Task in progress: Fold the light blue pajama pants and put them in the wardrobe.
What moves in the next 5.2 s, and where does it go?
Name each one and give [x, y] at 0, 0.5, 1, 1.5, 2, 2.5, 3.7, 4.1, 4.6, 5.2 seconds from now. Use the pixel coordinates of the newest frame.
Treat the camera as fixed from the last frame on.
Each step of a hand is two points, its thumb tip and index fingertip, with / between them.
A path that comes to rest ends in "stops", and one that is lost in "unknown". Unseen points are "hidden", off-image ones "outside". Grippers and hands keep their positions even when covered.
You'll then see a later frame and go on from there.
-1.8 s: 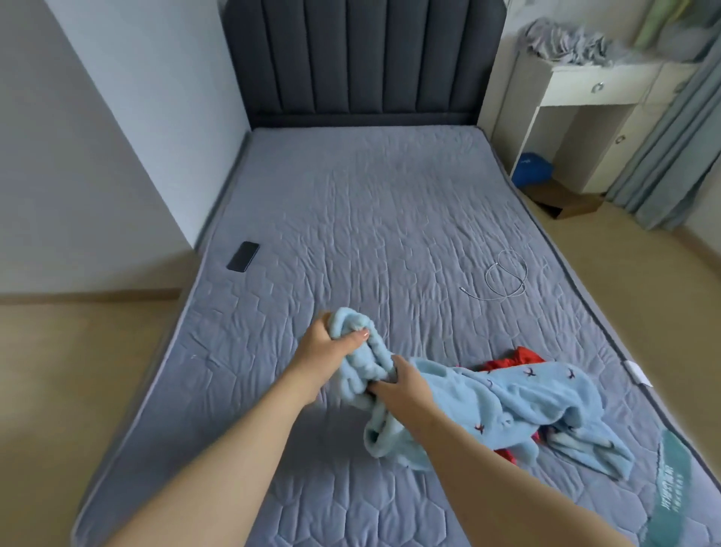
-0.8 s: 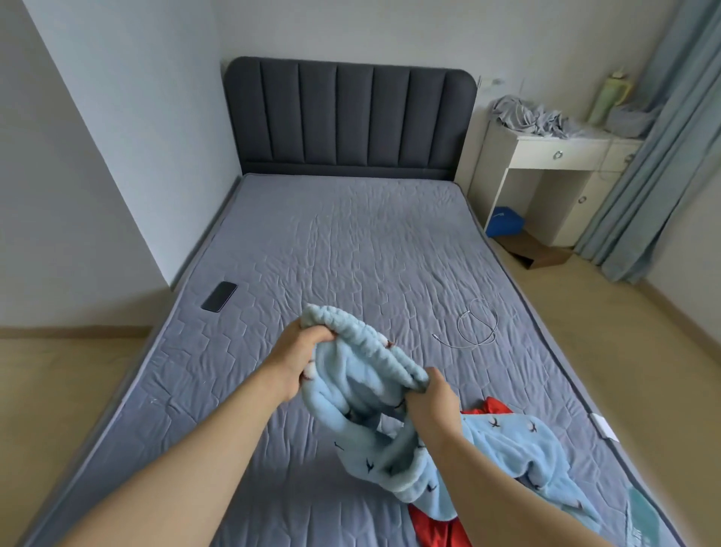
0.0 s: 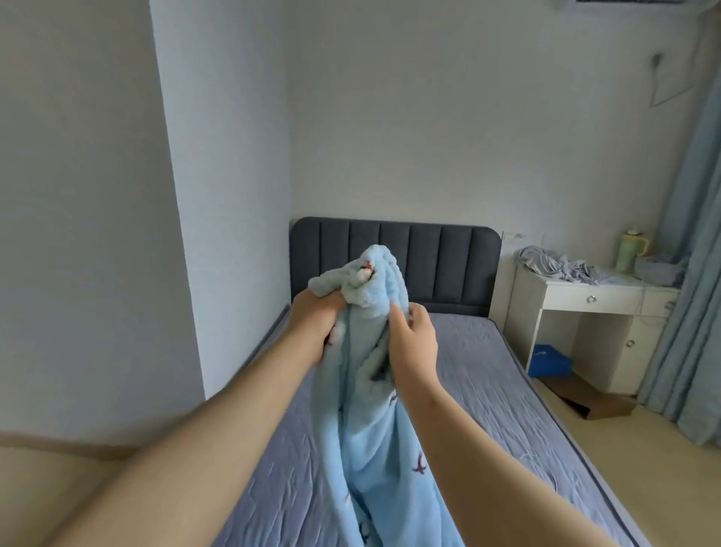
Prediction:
light blue pajama pants: [370, 429] [323, 343] [337, 379] [348, 435] [355, 447] [364, 447] [337, 438] [336, 433] [349, 424] [339, 412]
left hand: [369, 278]/[358, 287] [334, 161]/[342, 184] [310, 241]/[307, 243] [315, 311]/[308, 313] [298, 319]/[289, 329] [356, 324]/[351, 329] [308, 331]/[322, 315] [308, 333]/[323, 311] [316, 292]/[319, 280] [310, 293]/[314, 298]
right hand: [391, 301]/[387, 308] [344, 236]/[370, 202] [393, 220]/[392, 227] [424, 324]/[425, 321] [446, 354]/[451, 358] [396, 341]/[397, 340] [339, 349]/[360, 334] [376, 358]/[392, 344] [388, 302]/[397, 308] [380, 328]/[388, 329]

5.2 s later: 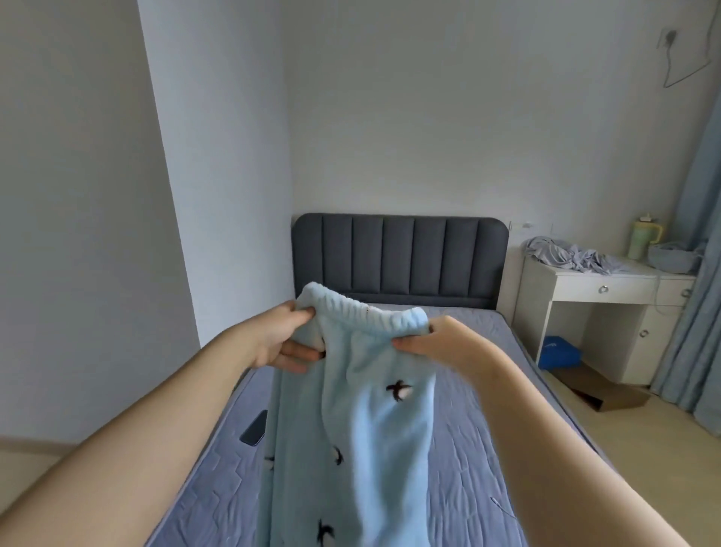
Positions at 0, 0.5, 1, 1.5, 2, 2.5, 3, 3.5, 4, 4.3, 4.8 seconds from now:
light blue pajama pants: [349, 434] [370, 264] [424, 251] [435, 346] [391, 277] [425, 332] outside outside [403, 531] outside outside
left hand: [315, 305]/[320, 310] [336, 91]/[334, 92] [343, 69]/[348, 79] [386, 212]/[381, 205] [375, 124]/[363, 106] [357, 228]/[358, 216] [323, 479]/[337, 473] outside [372, 424]/[358, 409] [371, 532]/[373, 498] outside
right hand: [392, 342]/[400, 343] [446, 132]/[449, 120] [484, 60]/[505, 84] [472, 190]/[485, 206] [484, 139]/[490, 144] [491, 236]/[506, 243] [474, 506]/[473, 494] outside [452, 439]/[456, 429] outside/[426, 521] outside

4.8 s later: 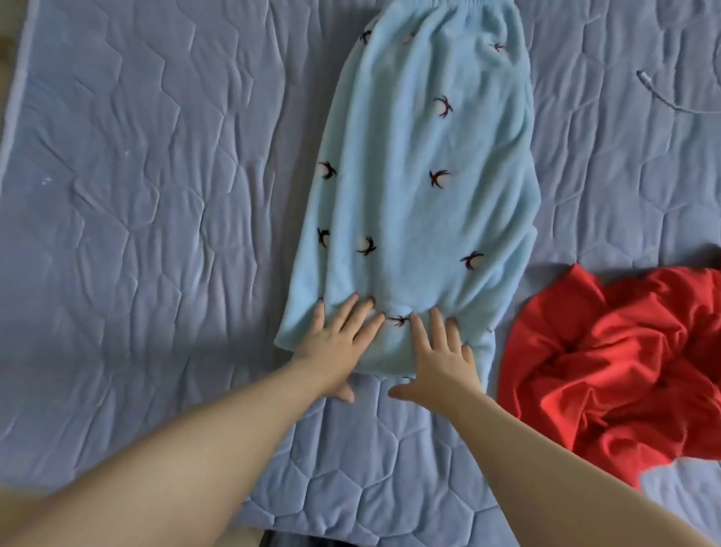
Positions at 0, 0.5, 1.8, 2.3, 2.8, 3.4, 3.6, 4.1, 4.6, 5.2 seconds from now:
light blue pajama pants: [417, 197] [407, 228] [395, 385] [406, 316] [406, 316] [403, 316] [402, 323] [328, 450] outside hidden
left hand: [353, 394]/[378, 306] [353, 330]/[371, 302] [347, 380]/[346, 358] [386, 278]/[393, 216] [395, 301]/[391, 252] [377, 301]/[321, 252] [373, 309]/[321, 258] [283, 407]/[281, 366] unknown
right hand: [384, 387]/[415, 308] [423, 347]/[409, 313] [470, 401]/[454, 378] [455, 281]/[472, 223] [404, 296]/[430, 258] [418, 308]/[473, 279] [429, 314]/[483, 295] [380, 436]/[399, 381] unknown

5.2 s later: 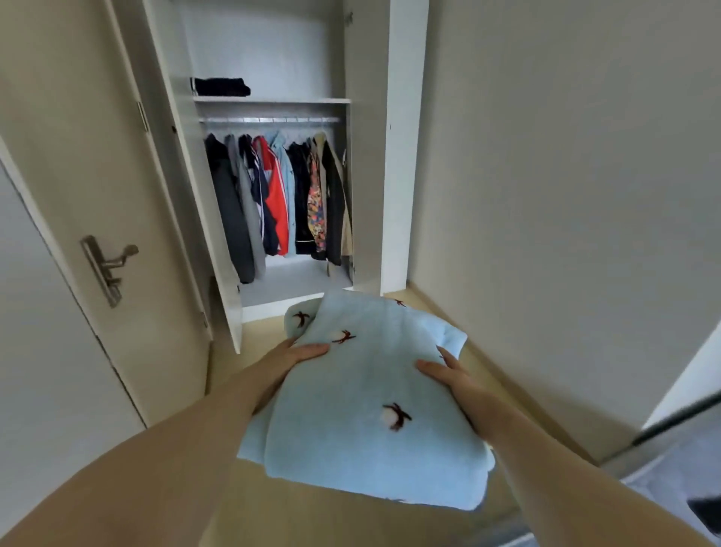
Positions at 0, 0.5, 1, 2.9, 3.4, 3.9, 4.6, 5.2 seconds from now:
light blue pajama pants: [366, 397] [290, 250] [292, 170] [276, 65] [274, 68] [275, 81] stops
left hand: [335, 348]/[330, 342] [261, 217]/[264, 234] [266, 148]/[266, 163] [258, 47]/[261, 51] [258, 57]/[247, 45] [257, 78]/[259, 78] [274, 68]/[274, 73] [263, 68]/[265, 72]
right hand: [415, 361]/[422, 341] [323, 222]/[322, 221] [314, 149]/[307, 156] [289, 53]/[285, 57] [286, 60]/[289, 53] [288, 71]/[285, 76] [289, 74]/[288, 80] [282, 61]/[278, 62]

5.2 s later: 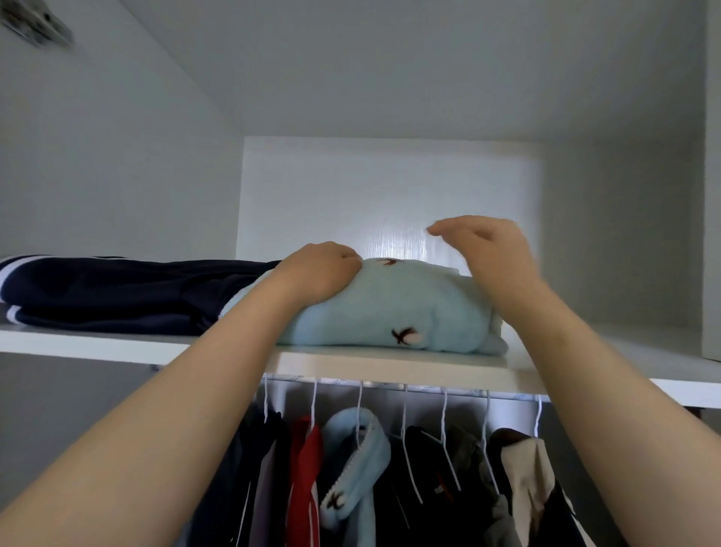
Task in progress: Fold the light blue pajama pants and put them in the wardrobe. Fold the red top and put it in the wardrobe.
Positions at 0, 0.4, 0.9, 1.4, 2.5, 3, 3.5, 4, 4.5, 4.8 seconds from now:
light blue pajama pants: [377, 307] [372, 306] [372, 309] [314, 307] hidden hidden hidden hidden hidden hidden
left hand: [354, 253]/[366, 266] [360, 272]/[361, 287] [363, 281]/[368, 284] [363, 369]/[383, 333] unknown
right hand: [440, 222]/[419, 225] [400, 284]/[384, 292] [406, 292]/[390, 278] [450, 395]/[447, 327] unknown

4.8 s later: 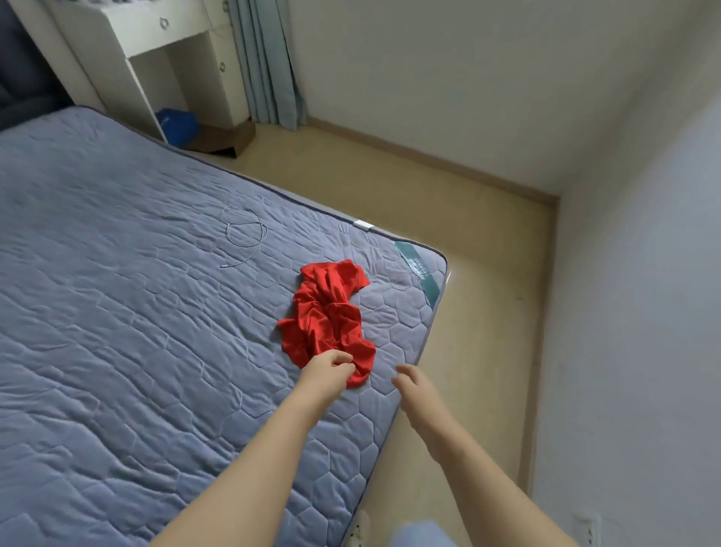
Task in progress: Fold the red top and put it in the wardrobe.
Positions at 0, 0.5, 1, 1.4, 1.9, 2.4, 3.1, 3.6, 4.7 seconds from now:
red top: [328, 316] [328, 316] [328, 316] [323, 314] [322, 355] [323, 353] [329, 368] [316, 370] [312, 359]
left hand: [350, 366]/[355, 359] [319, 300]/[321, 297] [312, 320]/[312, 318] [320, 329]/[298, 321] [287, 392]/[279, 386] [335, 367]/[316, 362] [326, 372]/[318, 360] [271, 390]/[267, 392] [323, 371]/[298, 381]
right hand: [392, 373]/[389, 361] [357, 296]/[352, 297] [344, 288]/[338, 284] [334, 306]/[325, 290] [349, 351]/[336, 355] [325, 325]/[307, 322] [356, 350]/[341, 349] [325, 349]/[307, 340] [323, 335]/[314, 329]

